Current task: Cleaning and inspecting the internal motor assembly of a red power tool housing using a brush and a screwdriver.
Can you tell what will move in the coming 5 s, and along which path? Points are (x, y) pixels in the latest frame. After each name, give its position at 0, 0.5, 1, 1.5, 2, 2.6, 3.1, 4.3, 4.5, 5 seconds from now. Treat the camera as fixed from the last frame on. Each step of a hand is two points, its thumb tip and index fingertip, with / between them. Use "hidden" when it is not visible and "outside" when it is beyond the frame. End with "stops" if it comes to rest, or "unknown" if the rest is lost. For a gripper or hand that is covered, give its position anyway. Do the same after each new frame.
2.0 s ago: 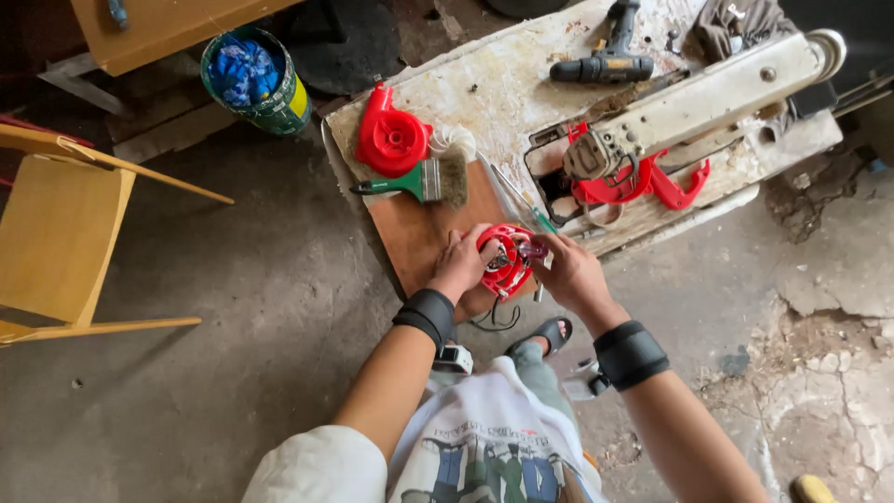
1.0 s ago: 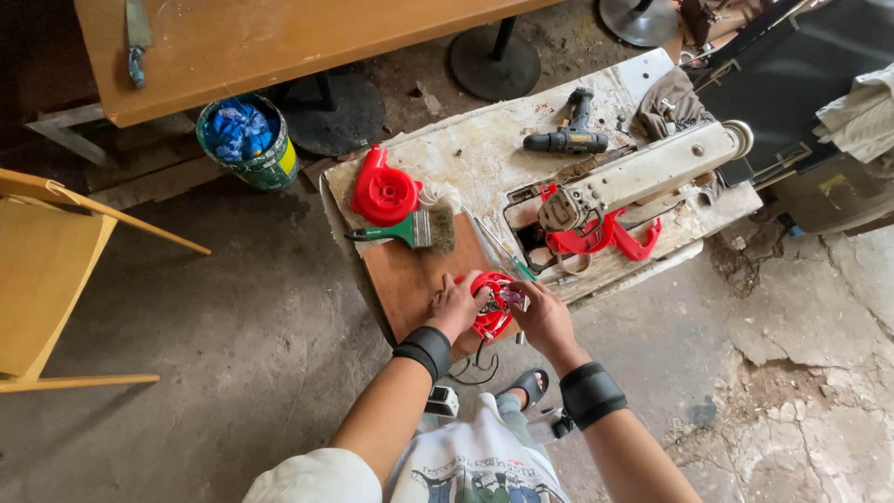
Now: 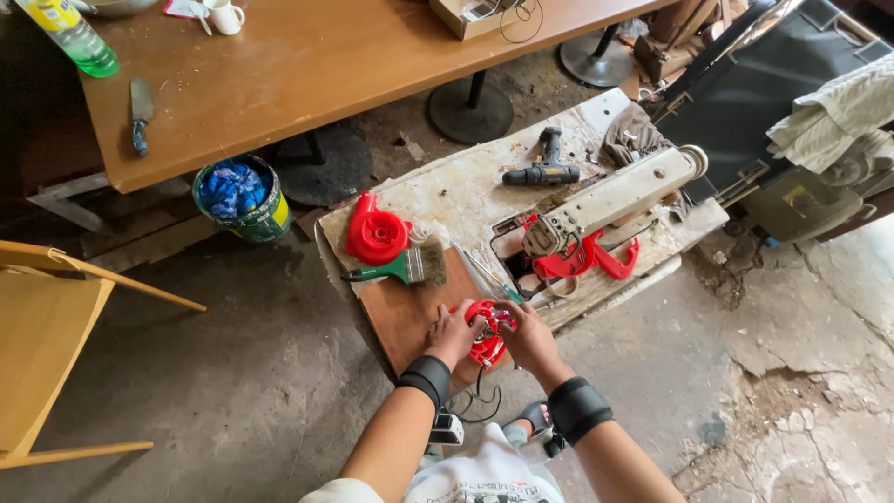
right hand: (499, 324)/(498, 308) (498, 323)/(508, 320) (502, 326)/(505, 308) (498, 322)/(502, 308) (499, 321)/(509, 324) (505, 319)/(516, 326) (505, 324)/(513, 310) stops

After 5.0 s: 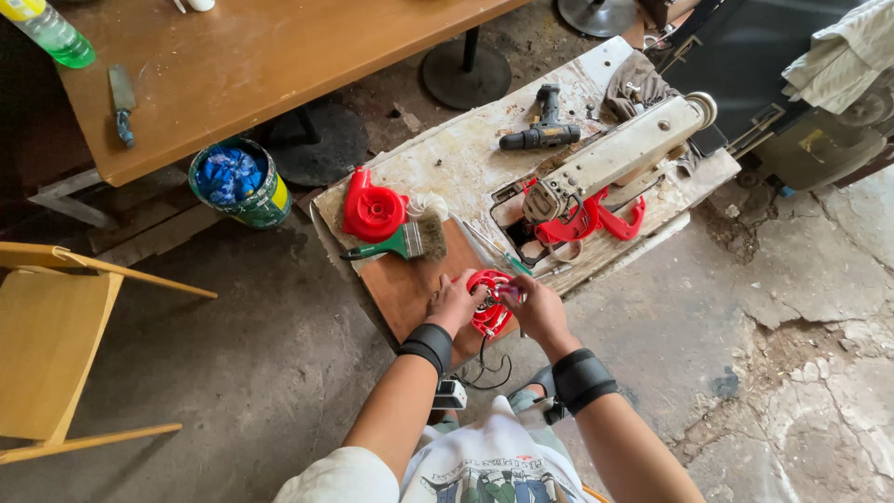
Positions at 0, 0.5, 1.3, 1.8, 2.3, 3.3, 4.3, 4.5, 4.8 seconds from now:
red motor housing with black cord: (489, 302) (492, 303) (490, 301) (490, 303) (486, 305) (519, 297) (491, 311) stops
screwdriver with clear red and purple handle: (508, 292) (513, 291) (505, 292) (510, 292) (502, 295) (549, 286) (515, 296) stops
left hand: (484, 286)/(472, 269) (485, 282)/(473, 269) (485, 276)/(476, 273) (484, 276)/(475, 273) (481, 279)/(471, 276) (522, 270)/(510, 265) (486, 284)/(478, 281) stops
right hand: (501, 295)/(510, 286) (509, 295)/(515, 282) (503, 301)/(504, 284) (503, 295)/(513, 290) (497, 302)/(502, 287) (543, 293)/(552, 281) (504, 295)/(512, 290) (501, 299)/(508, 288) (500, 301)/(505, 288)

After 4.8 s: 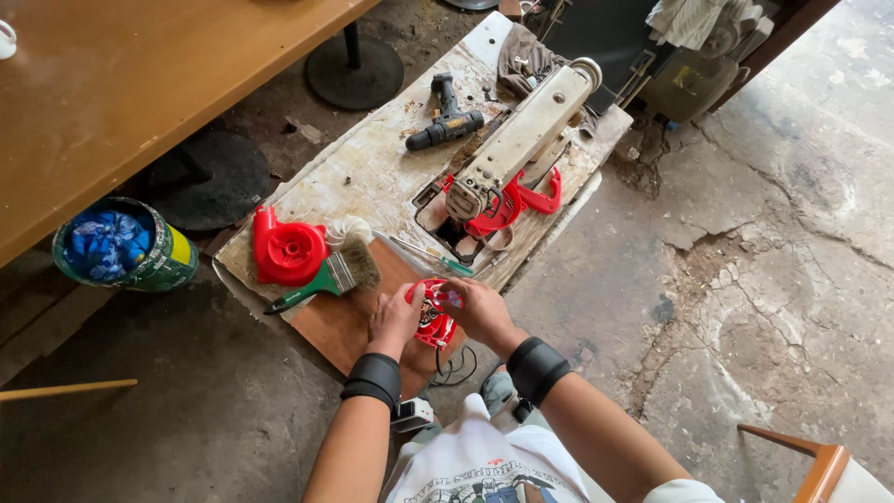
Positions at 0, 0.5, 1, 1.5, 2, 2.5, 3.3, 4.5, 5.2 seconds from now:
right hand: (440, 306)/(443, 292) (442, 307)/(443, 294) (445, 308)/(444, 295) (445, 307)/(442, 294) (440, 301)/(446, 294) (442, 301)/(448, 289) (458, 300)/(461, 285) (441, 300)/(452, 305) (446, 305)/(448, 290)

